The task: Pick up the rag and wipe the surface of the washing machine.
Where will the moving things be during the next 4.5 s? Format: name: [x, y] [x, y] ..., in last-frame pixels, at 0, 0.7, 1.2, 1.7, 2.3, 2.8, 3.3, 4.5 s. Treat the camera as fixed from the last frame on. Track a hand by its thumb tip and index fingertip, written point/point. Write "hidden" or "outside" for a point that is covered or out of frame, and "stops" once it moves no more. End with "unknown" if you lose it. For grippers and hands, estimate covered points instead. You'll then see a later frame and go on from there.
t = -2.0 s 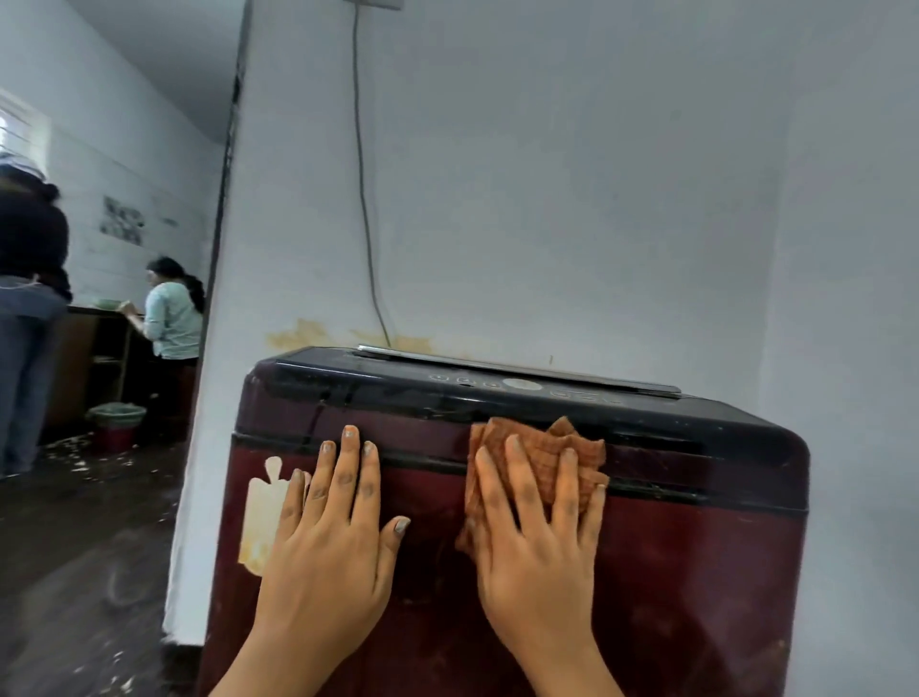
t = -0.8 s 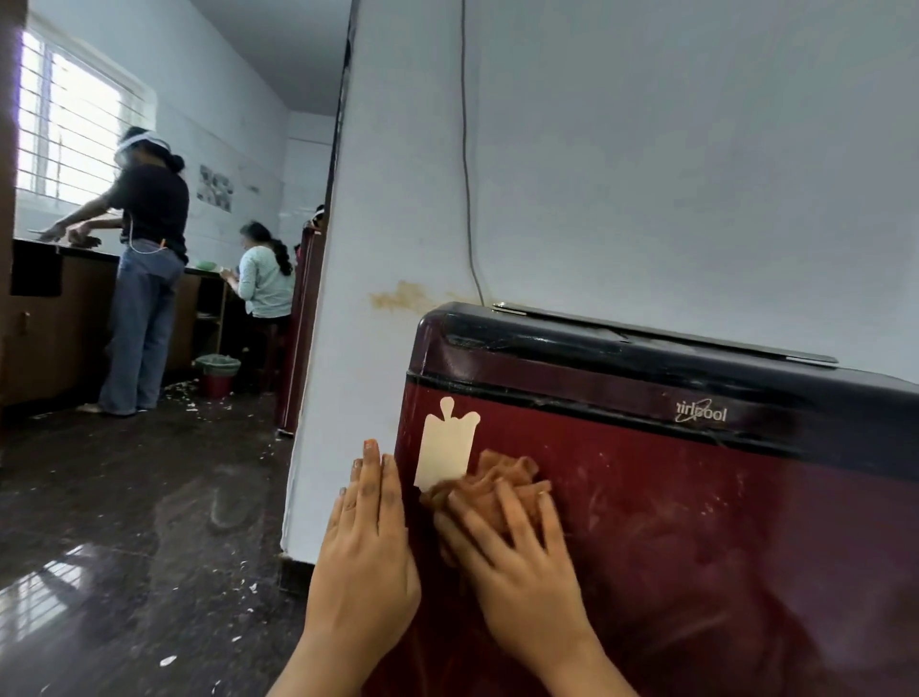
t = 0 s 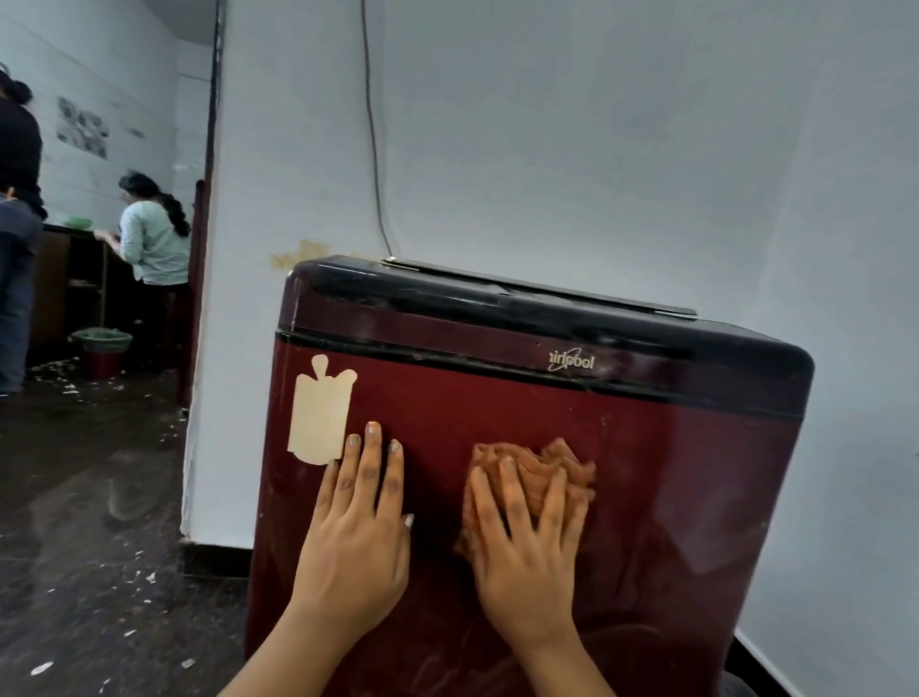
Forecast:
orange-brown checkered rag: [528, 489] [713, 576] [653, 583] [656, 571] [423, 586] [354, 599] [341, 656] outside
left hand: [404, 515]/[389, 449] [491, 527]/[471, 458] [479, 536]/[466, 467] [456, 541]/[450, 472] [367, 591]/[349, 523] [302, 614]/[282, 545] [278, 642]/[258, 572] outside/[446, 632]
right hand: [469, 525]/[479, 468] [664, 563]/[703, 535] [599, 573]/[642, 537] [599, 592]/[622, 535] [385, 657]/[353, 610] [325, 675]/[294, 636] outside outside/[616, 671]

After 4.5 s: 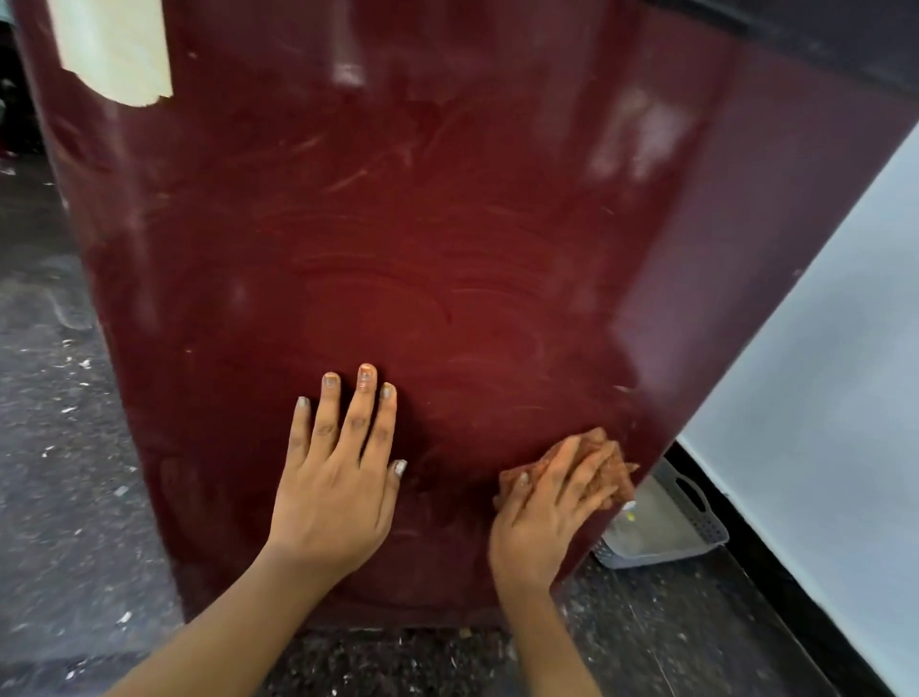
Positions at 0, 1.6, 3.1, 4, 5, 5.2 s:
orange-brown checkered rag: [572, 474] [383, 494] [296, 580] [431, 539] [511, 609] [473, 615]
left hand: [395, 460]/[380, 385] [269, 523]/[250, 456] [256, 564]/[182, 528] [352, 609]/[299, 560] [387, 612]/[335, 565] [383, 610]/[333, 564]
right hand: [526, 465]/[571, 430] [325, 506]/[366, 451] [253, 610]/[244, 590] [429, 580]/[394, 555] [514, 594]/[507, 576] [495, 602]/[477, 600]

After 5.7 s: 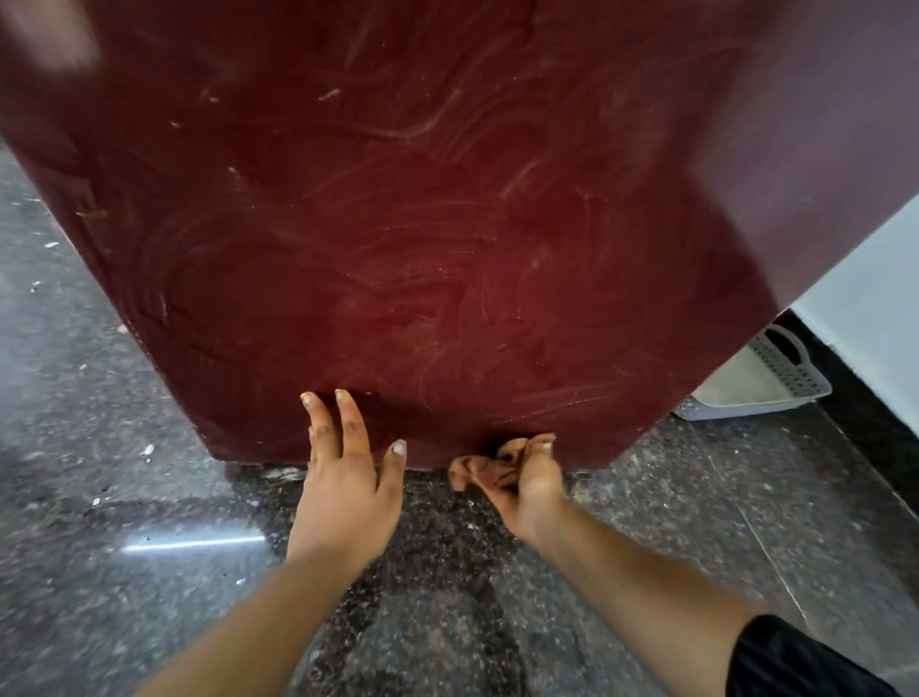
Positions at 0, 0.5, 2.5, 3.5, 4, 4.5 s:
orange-brown checkered rag: [497, 466] [379, 447] [618, 420] [404, 418] [594, 417] [846, 416]
left hand: [402, 439]/[341, 384] [326, 427]/[258, 385] [248, 357]/[192, 320] [209, 345]/[154, 303] [328, 360]/[283, 343] [863, 365]/[795, 344]
right hand: [549, 438]/[509, 458] [414, 425]/[379, 434] [650, 384]/[618, 387] [373, 443]/[378, 409] unknown

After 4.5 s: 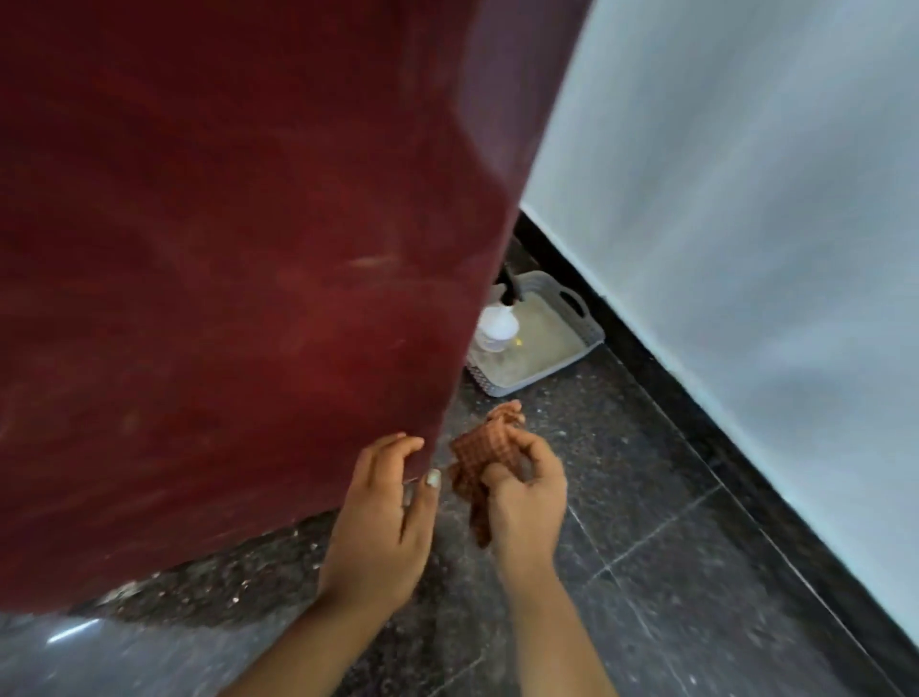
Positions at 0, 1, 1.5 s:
orange-brown checkered rag: [485, 460] [619, 262] [556, 337]
left hand: [435, 469]/[423, 438] [627, 288]/[620, 240] [568, 354]/[548, 340]
right hand: [528, 455]/[529, 414] [652, 283]/[627, 276] [582, 353]/[567, 349]

